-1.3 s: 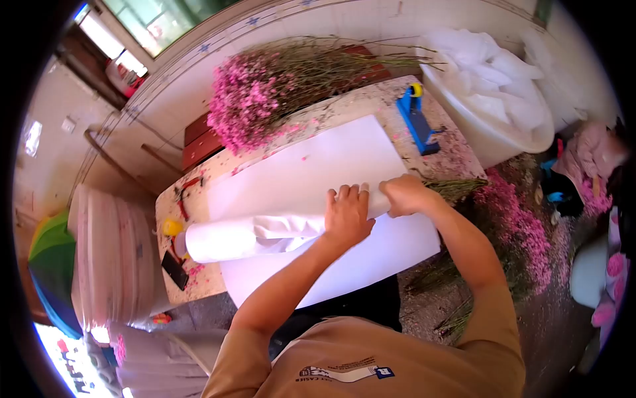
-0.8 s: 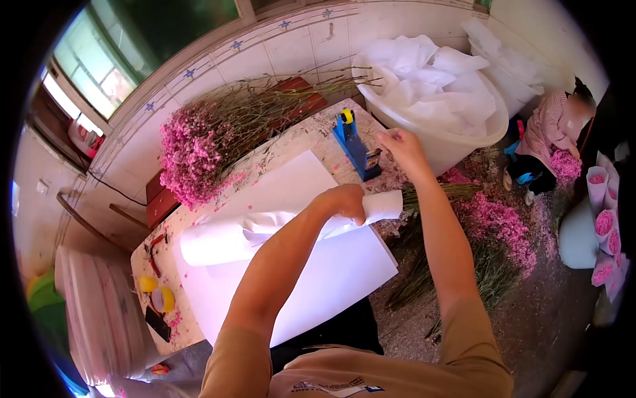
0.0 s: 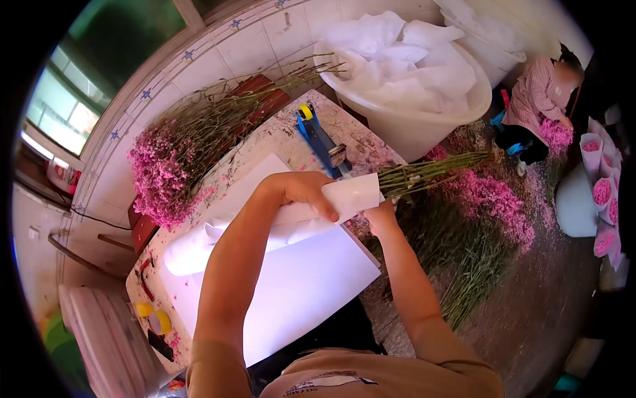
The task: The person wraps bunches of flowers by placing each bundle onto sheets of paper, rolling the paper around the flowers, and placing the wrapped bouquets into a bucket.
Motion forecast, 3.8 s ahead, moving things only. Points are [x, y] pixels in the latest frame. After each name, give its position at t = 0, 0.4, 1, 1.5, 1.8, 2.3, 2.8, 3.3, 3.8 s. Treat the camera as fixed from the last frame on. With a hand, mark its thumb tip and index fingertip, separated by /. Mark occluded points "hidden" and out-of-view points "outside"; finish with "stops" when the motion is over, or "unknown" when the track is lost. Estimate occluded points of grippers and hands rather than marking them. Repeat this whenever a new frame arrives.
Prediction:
pink flower bouquet wrapped in white paper: [288, 221] [272, 233] [268, 255] [240, 285] [234, 270] [248, 306] [330, 345] [292, 360] [282, 366]
left hand: [330, 223]/[342, 209] [342, 220]/[350, 197] [349, 234]/[342, 195] [318, 304]/[310, 280] [236, 314]/[233, 300] [252, 348]/[243, 298] [327, 381]/[306, 338] [239, 360]/[238, 355] [237, 351]/[234, 347]
right hand: [358, 191]/[357, 188] [350, 210]/[347, 209] [352, 197]/[354, 168] [353, 286]/[336, 239] [265, 283]/[250, 237] [294, 348]/[282, 295] [330, 364]/[340, 318] [322, 364]/[330, 318] [315, 367]/[315, 329]

